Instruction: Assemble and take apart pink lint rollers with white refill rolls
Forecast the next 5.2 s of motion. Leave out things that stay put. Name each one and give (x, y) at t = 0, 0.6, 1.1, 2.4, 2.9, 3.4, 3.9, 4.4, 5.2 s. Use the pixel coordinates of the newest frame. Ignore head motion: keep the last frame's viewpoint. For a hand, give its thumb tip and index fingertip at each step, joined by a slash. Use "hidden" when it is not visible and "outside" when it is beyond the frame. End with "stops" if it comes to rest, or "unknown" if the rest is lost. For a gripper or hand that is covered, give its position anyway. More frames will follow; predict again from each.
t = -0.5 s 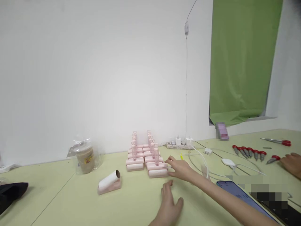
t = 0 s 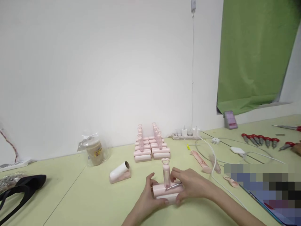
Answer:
thin metal pry tool: (174, 186) (210, 202) (184, 173) (177, 184) (172, 179) (171, 179) (179, 162) (172, 136) hidden
pink lint roller frame: (167, 189) (174, 180) (155, 207) (180, 205) (187, 198) stops
white refill roll: (168, 197) (166, 172) (149, 209) (165, 195) (156, 186) (155, 186) (154, 171) (165, 153) (164, 146)
translucent pink roller cover: (168, 202) (161, 174) (166, 171) stops
clear handle tube: (166, 176) (199, 186) (177, 210) (188, 209) (198, 214) stops
pink heart-loop handle cap: (166, 163) (239, 201) (197, 212) hidden hidden hidden (226, 222) stops
left hand: (166, 202)/(153, 174) (157, 164)/(150, 157) (157, 192)/(154, 191) (171, 180)/(165, 180) (163, 175)/(158, 175) (162, 177)/(158, 176) (163, 165)/(157, 163) (170, 153)/(164, 145) (168, 149)/(161, 139)
right hand: (177, 199)/(172, 182) (188, 187)/(182, 176) (193, 184)/(186, 181) (189, 192)/(178, 184) (176, 181)/(166, 176) (175, 181)/(166, 176) (177, 159)/(174, 161) (169, 140)/(167, 141) (172, 146)/(169, 147)

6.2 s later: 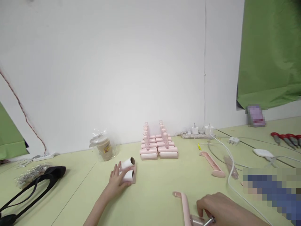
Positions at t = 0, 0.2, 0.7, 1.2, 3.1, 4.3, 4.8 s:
thin metal pry tool: (209, 222) (206, 225) (211, 204) (215, 184) (203, 170) (243, 152) (231, 159)
pink lint roller frame: (186, 210) (184, 212) (162, 199) (105, 205) (212, 162) stops
white refill roll: (126, 176) (127, 171) (124, 169) stops
translucent pink roller cover: (129, 181) (129, 176) (124, 174) stops
clear handle tube: (198, 221) (196, 222) (201, 197) (206, 172) (134, 192) (199, 167) (204, 170)
left hand: (126, 181)/(130, 168) (128, 175)/(130, 163) unknown
right hand: outside/(202, 220) outside/(204, 224) (178, 212)/(183, 217) (202, 177)/(202, 175) (206, 176)/(198, 179) (243, 152)/(239, 151) (234, 157)/(236, 156)

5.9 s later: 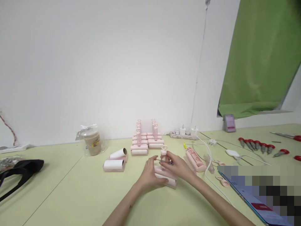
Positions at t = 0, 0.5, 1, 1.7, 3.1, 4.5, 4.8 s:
thin metal pry tool: (165, 161) (187, 147) (177, 163) (165, 184) (164, 165) (169, 159) (166, 143)
pink lint roller frame: (165, 173) (162, 145) (149, 191) (159, 200) (171, 197) stops
white refill roll: (165, 180) (161, 149) (142, 191) (151, 196) (150, 170) (151, 163) (147, 153)
translucent pink roller cover: (166, 184) (157, 166) stops
clear handle tube: (164, 160) (178, 142) (167, 193) hidden (189, 206) stops
pink heart-loop handle cap: (164, 150) (192, 136) (190, 198) hidden hidden (212, 218) (212, 218)
left hand: (167, 181)/(159, 159) (156, 170)/(145, 153) (146, 176)/(147, 181) (157, 190)/(157, 183) (155, 166)/(152, 165) (157, 166)/(153, 162) (153, 150)/(151, 149)
right hand: (164, 161)/(163, 162) (175, 144)/(174, 141) (195, 188)/(184, 179) (172, 190)/(161, 180) (167, 167)/(159, 163) (172, 161)/(166, 159) (161, 143)/(161, 143)

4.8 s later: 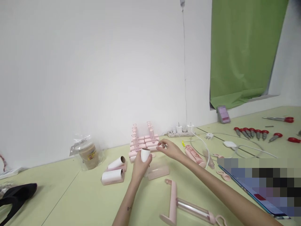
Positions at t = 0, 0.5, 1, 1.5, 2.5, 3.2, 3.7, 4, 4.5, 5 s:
thin metal pry tool: (163, 144) (156, 149) (167, 130) (171, 130) (183, 129) (182, 186) (177, 201) (180, 194) (185, 183) (173, 188)
pink lint roller frame: (173, 202) (173, 202) (173, 202) (173, 202) (173, 202) (173, 202) (161, 201) (157, 199) (151, 196) (150, 188)
white refill roll: (144, 159) (137, 156) (154, 154) (151, 148) (160, 165) (114, 188) (112, 180) stops
translucent pink roller cover: (159, 171) (159, 171) (159, 171) (159, 171) (162, 172) (116, 196) (112, 187) stops
clear handle tube: (193, 209) (193, 209) (193, 209) (193, 209) (193, 209) (193, 209) (175, 201) (175, 192) (174, 179) (161, 214)
pink heart-loop handle cap: (218, 220) (218, 220) (218, 220) (218, 220) (218, 220) (218, 220) hidden hidden hidden (166, 184)
left hand: (151, 154)/(148, 153) (144, 149)/(141, 150) (159, 154)/(155, 149) (154, 143)/(151, 141) (165, 173)/(164, 162) (114, 195)/(119, 180) (139, 186)/(141, 181) unknown
right hand: (158, 145)/(158, 145) (155, 153)/(155, 151) (164, 134)/(159, 134) (154, 166)/(151, 155) (180, 125)/(174, 124) (185, 188)/(187, 191) (180, 207)/(178, 201) unknown

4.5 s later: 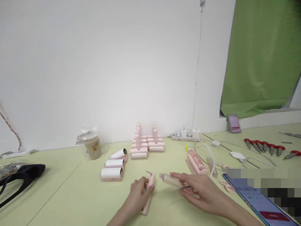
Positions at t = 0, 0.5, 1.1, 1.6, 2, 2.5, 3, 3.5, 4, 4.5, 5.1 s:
thin metal pry tool: (184, 187) (171, 189) (178, 193) (227, 168) (173, 187) (191, 188) (189, 157) (180, 164) (169, 172) (183, 191) (161, 184)
pink lint roller frame: (148, 193) (149, 185) (149, 185) (149, 185) (148, 190) (166, 188) (189, 168) (186, 167) stops
clear handle tube: (173, 181) (156, 212) (164, 213) (101, 195) (139, 188) hidden hidden hidden hidden hidden hidden
pink heart-loop handle cap: hidden (164, 185) (178, 203) (218, 180) hidden hidden hidden hidden hidden hidden hidden
pink lint roller frame with clear handle: (139, 151) (139, 151) (139, 151) (139, 151) (139, 151) (139, 151) (139, 151) (139, 152) (159, 177) (156, 183) (151, 210)
white refill roll: (139, 155) (139, 155) (139, 155) (139, 155) (139, 155) (139, 155) (139, 155) (138, 156) (157, 183) (148, 178) (142, 204)
translucent pink roller cover: (139, 158) (139, 158) (139, 158) (139, 158) (139, 158) (139, 158) (139, 158) (138, 159) (159, 187) (160, 183) (161, 178)
left hand: (152, 185)/(149, 189) (161, 197)/(168, 201) outside/(167, 224) (104, 194)/(108, 206) (143, 184)/(140, 180) (167, 187)/(161, 172) (190, 167)/(177, 155) (159, 191)/(153, 175) (158, 185)/(149, 169) (137, 171)/(146, 171) (151, 198)/(151, 191)
right hand: (185, 191)/(174, 176) (170, 200)/(165, 179) (184, 211)/(174, 205) (219, 172)/(222, 190) (176, 191)/(167, 175) (198, 193)/(190, 185) (192, 158)/(187, 156) (145, 156)/(145, 152) (162, 178)/(161, 166) (172, 188)/(165, 179) (171, 187)/(165, 187)

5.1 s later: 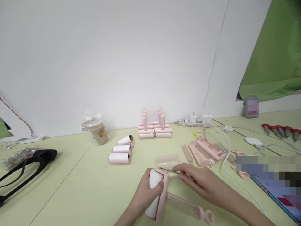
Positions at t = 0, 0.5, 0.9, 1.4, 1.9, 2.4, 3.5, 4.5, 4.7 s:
thin metal pry tool: (171, 171) (165, 177) (165, 178) (166, 180) (168, 182) (186, 164) (186, 166) (184, 125) hidden
pink lint roller frame with clear handle: (163, 196) (167, 201) (169, 204) (168, 207) (157, 212) (163, 195) stops
white refill roll: (154, 191) (158, 196) (159, 197) (158, 198) (153, 185) (163, 158) (163, 162) (174, 145) (167, 143)
left hand: (161, 183)/(160, 176) (166, 186)/(164, 180) (170, 184)/(164, 183) (166, 183)/(159, 179) (158, 179)/(154, 179) (168, 157)/(163, 156) (169, 162)/(163, 160) (179, 145)/(175, 138) (172, 138)/(167, 132)
right hand: (183, 174)/(176, 174) (184, 187)/(174, 184) (183, 189)/(171, 181) (175, 186)/(166, 181) (177, 188)/(168, 186) (188, 166)/(180, 163) (187, 167)/(180, 165) (182, 128)/(179, 128) (169, 153)/(170, 134)

